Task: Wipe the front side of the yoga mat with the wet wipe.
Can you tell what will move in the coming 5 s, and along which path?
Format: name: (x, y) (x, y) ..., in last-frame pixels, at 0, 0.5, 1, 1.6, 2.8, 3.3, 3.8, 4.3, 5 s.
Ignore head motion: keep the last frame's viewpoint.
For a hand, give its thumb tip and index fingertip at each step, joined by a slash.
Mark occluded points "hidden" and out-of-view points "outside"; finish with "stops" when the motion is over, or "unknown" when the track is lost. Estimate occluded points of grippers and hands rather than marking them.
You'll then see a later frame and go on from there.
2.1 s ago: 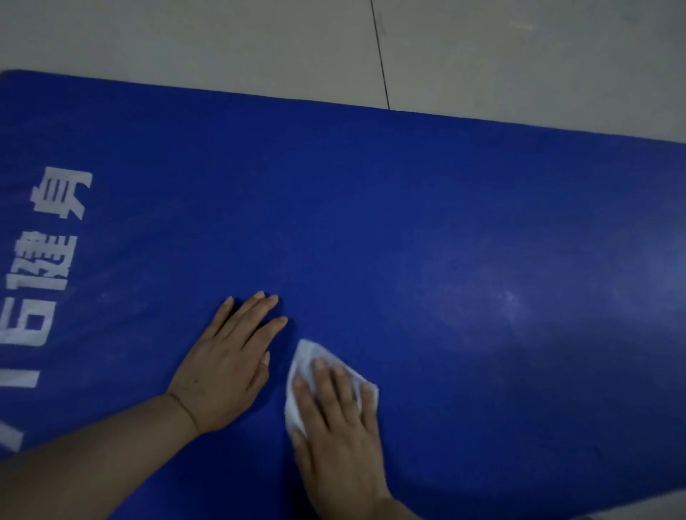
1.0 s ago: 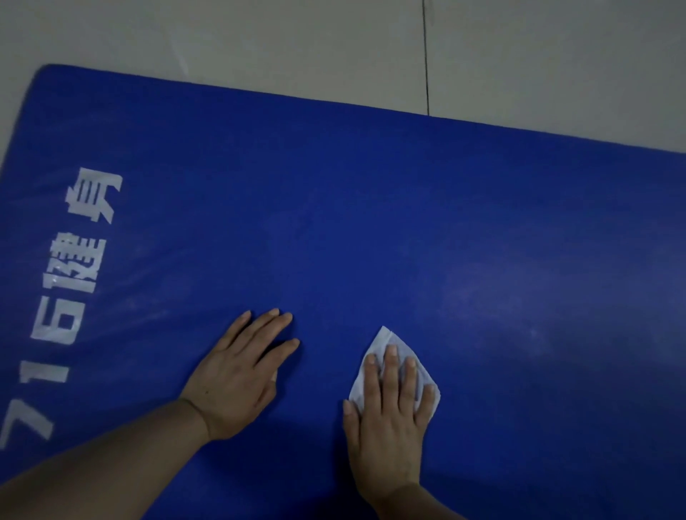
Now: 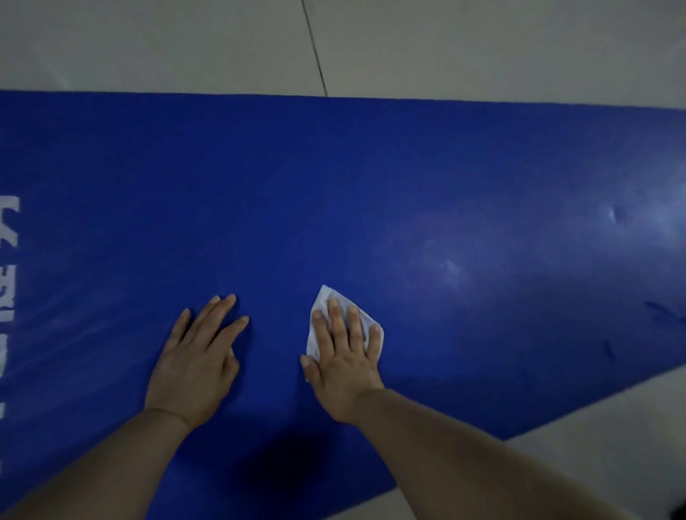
white wet wipe: (342, 329) (343, 338) (309, 380) (305, 374) (288, 417) (317, 432) (390, 423) (288, 479) (296, 473)
left hand: (228, 345)/(237, 320) (222, 345)/(230, 319) (224, 397)/(226, 361) (228, 402)/(226, 363) (228, 401)/(228, 363) (229, 399)/(227, 365) (238, 447)/(240, 404) (230, 443)/(237, 402) (228, 443)/(236, 403)
right hand: (305, 350)/(320, 307) (309, 366)/(321, 309) (295, 401)/(287, 361) (293, 400)/(288, 353) (288, 445)/(282, 401) (303, 456)/(307, 404) (380, 441)/(386, 395) (282, 517)/(262, 464) (270, 515)/(258, 460)

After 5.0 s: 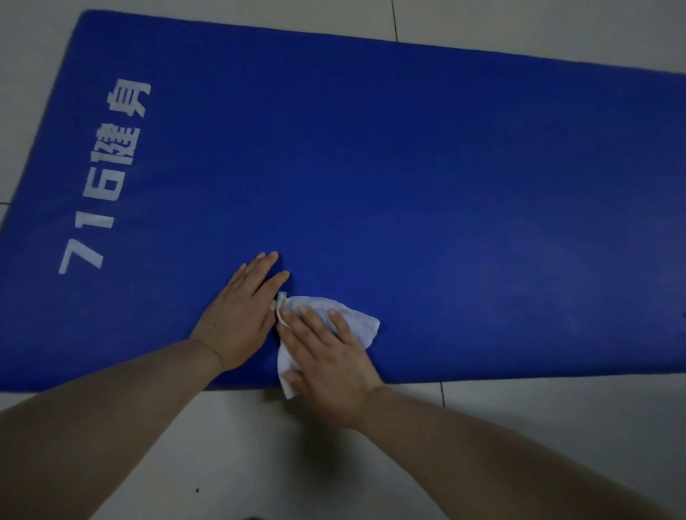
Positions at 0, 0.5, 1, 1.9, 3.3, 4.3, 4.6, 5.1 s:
white wet wipe: (319, 339) (419, 335) (399, 328) (407, 282) (415, 256) (411, 141) (413, 144) (440, 85)
left hand: (266, 304)/(277, 272) (271, 296)/(279, 273) (271, 297)/(277, 275) (270, 299)/(277, 277) (381, 146)/(380, 120) (384, 168)/(382, 149) (386, 102)/(387, 104) (377, 88)/(371, 81)
right hand: (291, 363)/(288, 318) (394, 357)/(393, 317) (380, 343)/(381, 312) (383, 284)/(396, 252) (397, 251)/(412, 226) (391, 141)/(398, 113) (387, 158)/(400, 110) (436, 68)/(435, 64)

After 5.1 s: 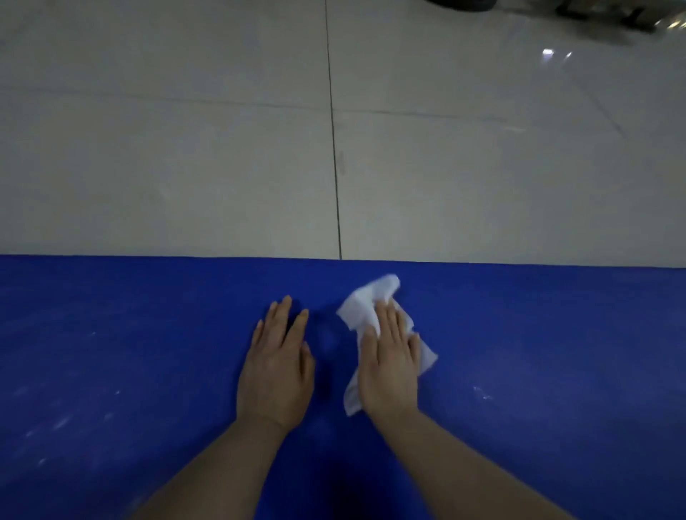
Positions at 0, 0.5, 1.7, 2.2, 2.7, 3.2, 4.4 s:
white wet wipe: (386, 341) (390, 291) (366, 338) (396, 359) (376, 363) (502, 405) (465, 410)
left hand: (301, 342)/(299, 315) (300, 347)/(300, 319) (298, 349)/(299, 320) (299, 347)/(299, 318) (284, 398)/(286, 383) stops
right hand: (374, 334)/(381, 296) (362, 278)/(374, 252) (337, 334)/(339, 291) (368, 346)/(385, 307) (342, 352)/(359, 309) (466, 374)/(489, 345) (437, 385)/(455, 351)

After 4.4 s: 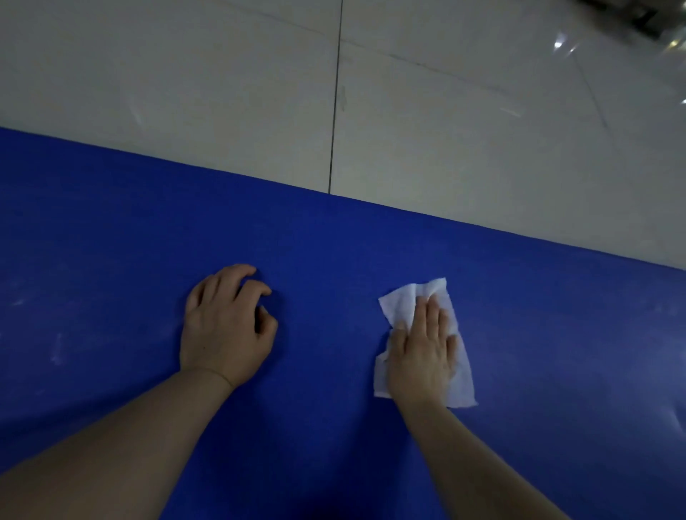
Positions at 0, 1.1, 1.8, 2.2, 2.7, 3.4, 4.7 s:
white wet wipe: (424, 345) (322, 366) (363, 365) (376, 371) (325, 404) (281, 438) (281, 478)
left hand: (258, 312)/(260, 300) (250, 321)/(258, 301) (220, 354)/(229, 330) (219, 353)/(229, 332) (219, 354)/(230, 330) (213, 381)/(215, 356) (197, 430)/(204, 393)
right hand: (404, 320)/(424, 295) (277, 365)/(297, 322) (340, 338)/(369, 307) (350, 357)/(369, 328) (289, 404)/(307, 365) (218, 435)/(249, 374) (221, 487)/(248, 429)

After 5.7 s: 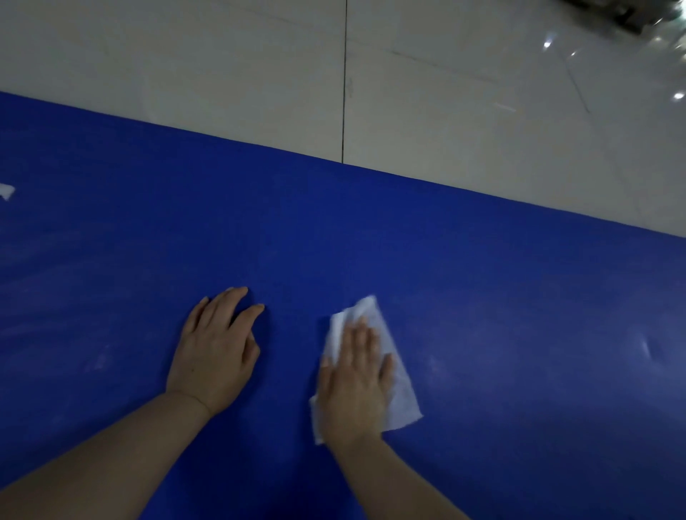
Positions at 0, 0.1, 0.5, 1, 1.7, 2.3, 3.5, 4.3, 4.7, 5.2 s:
white wet wipe: (363, 373) (322, 386) (315, 383) (318, 384) (317, 389) (302, 422) (353, 472) (406, 493) (286, 516) outside
left hand: (246, 332)/(251, 311) (246, 334)/(251, 313) (248, 336)/(247, 317) (226, 366)/(231, 331) (229, 367)/(236, 330) (175, 437)/(192, 392) (171, 437)/(187, 396) (172, 470)/(194, 429) (171, 476)/(193, 435) (173, 482)/(190, 437)
right hand: (333, 351)/(354, 323) (283, 376)/(300, 342) (277, 372)/(295, 338) (274, 372)/(292, 342) (278, 385)/(296, 334) (265, 427)/(272, 376) (321, 461)/(343, 411) (380, 457)/(418, 428) (243, 515)/(269, 457) outside/(204, 479)

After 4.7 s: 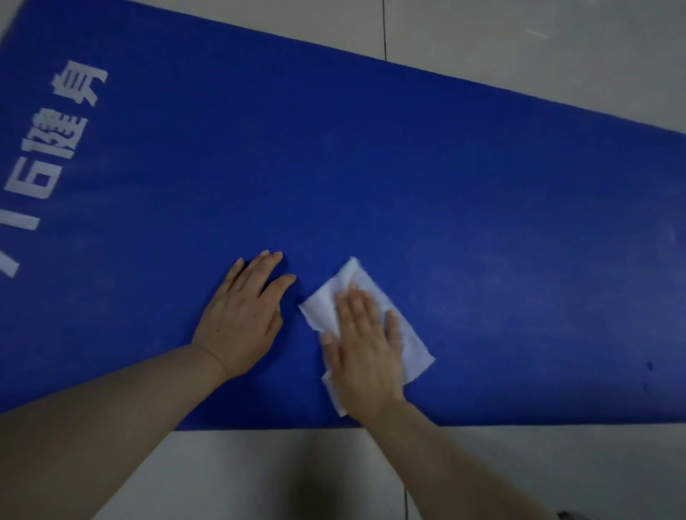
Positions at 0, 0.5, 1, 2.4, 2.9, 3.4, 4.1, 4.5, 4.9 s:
white wet wipe: (363, 335) (320, 349) (404, 377) (432, 344) (440, 237) (442, 192) (450, 183) (456, 141) (478, 103)
left hand: (272, 300)/(283, 276) (275, 302)/(279, 281) (272, 302)/(280, 279) (331, 320)/(351, 291) (392, 245)/(406, 228) (403, 208)/(394, 198) (418, 129)/(414, 107) (420, 119)/(408, 101) (415, 128)/(403, 117)
right hand: (332, 327)/(343, 300) (274, 346)/(294, 310) (366, 359)/(378, 337) (413, 338)/(410, 300) (417, 233)/(419, 220) (425, 181)/(423, 177) (415, 191)/(429, 152) (435, 133)/(440, 116) (465, 98)/(470, 76)

